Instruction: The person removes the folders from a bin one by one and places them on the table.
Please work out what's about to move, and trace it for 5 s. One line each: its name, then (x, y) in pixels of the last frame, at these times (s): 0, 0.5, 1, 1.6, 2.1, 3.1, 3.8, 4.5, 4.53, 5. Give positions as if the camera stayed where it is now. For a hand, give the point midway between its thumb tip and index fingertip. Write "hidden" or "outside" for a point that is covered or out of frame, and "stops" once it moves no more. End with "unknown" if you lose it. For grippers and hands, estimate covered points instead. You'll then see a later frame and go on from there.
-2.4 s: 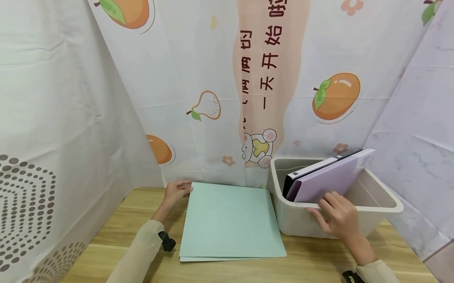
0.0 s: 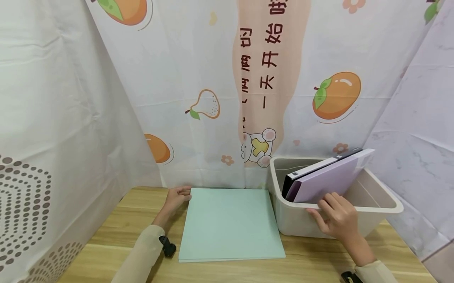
left hand: (188, 194) (189, 196) (189, 196) (191, 194) (191, 194) (197, 187) (222, 178) (263, 184) (265, 185) (290, 192)

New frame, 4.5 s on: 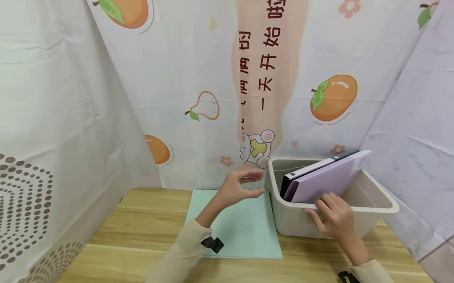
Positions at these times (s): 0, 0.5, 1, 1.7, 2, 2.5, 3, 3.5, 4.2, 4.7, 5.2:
purple folder: (326, 183) (326, 183) (325, 183) (326, 183) (326, 183) (325, 181) (323, 180) (322, 180) (321, 166) (308, 147) (304, 140)
left hand: (263, 185) (288, 192) (295, 193) (299, 192) (300, 194) (299, 192) (298, 190) (297, 188) (285, 173) (262, 166) (252, 169)

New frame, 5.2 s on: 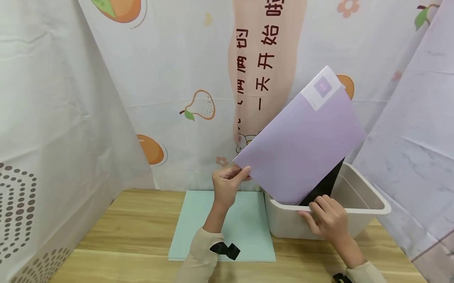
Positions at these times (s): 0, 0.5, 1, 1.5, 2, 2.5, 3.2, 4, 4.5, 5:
purple folder: (302, 141) (300, 138) (294, 135) (289, 134) (284, 131) (277, 130) (269, 131) (283, 161) (277, 161) (273, 162)
left hand: (249, 170) (243, 170) (240, 167) (235, 165) (229, 162) (223, 161) (213, 159) (222, 162) (213, 160) (208, 159)

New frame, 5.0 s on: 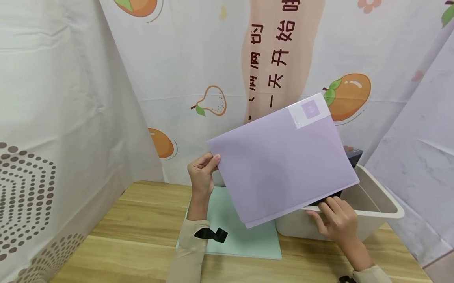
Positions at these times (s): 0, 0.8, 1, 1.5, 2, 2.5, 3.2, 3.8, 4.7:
purple folder: (284, 161) (264, 155) (262, 156) (250, 159) (246, 160) (240, 163) (221, 165) (215, 163) (215, 163)
left hand: (218, 155) (195, 152) (195, 152) (184, 153) (179, 153) (173, 150) (155, 154) (150, 154) (150, 154)

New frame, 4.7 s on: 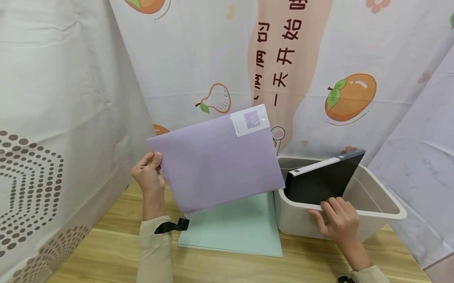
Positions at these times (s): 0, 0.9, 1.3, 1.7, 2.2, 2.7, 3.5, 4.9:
purple folder: (219, 160) (219, 161) (220, 160) (220, 160) (219, 160) (212, 160) (219, 183) (224, 192)
left hand: (155, 150) (156, 151) (157, 150) (156, 150) (156, 150) (149, 151) (169, 152) (179, 163)

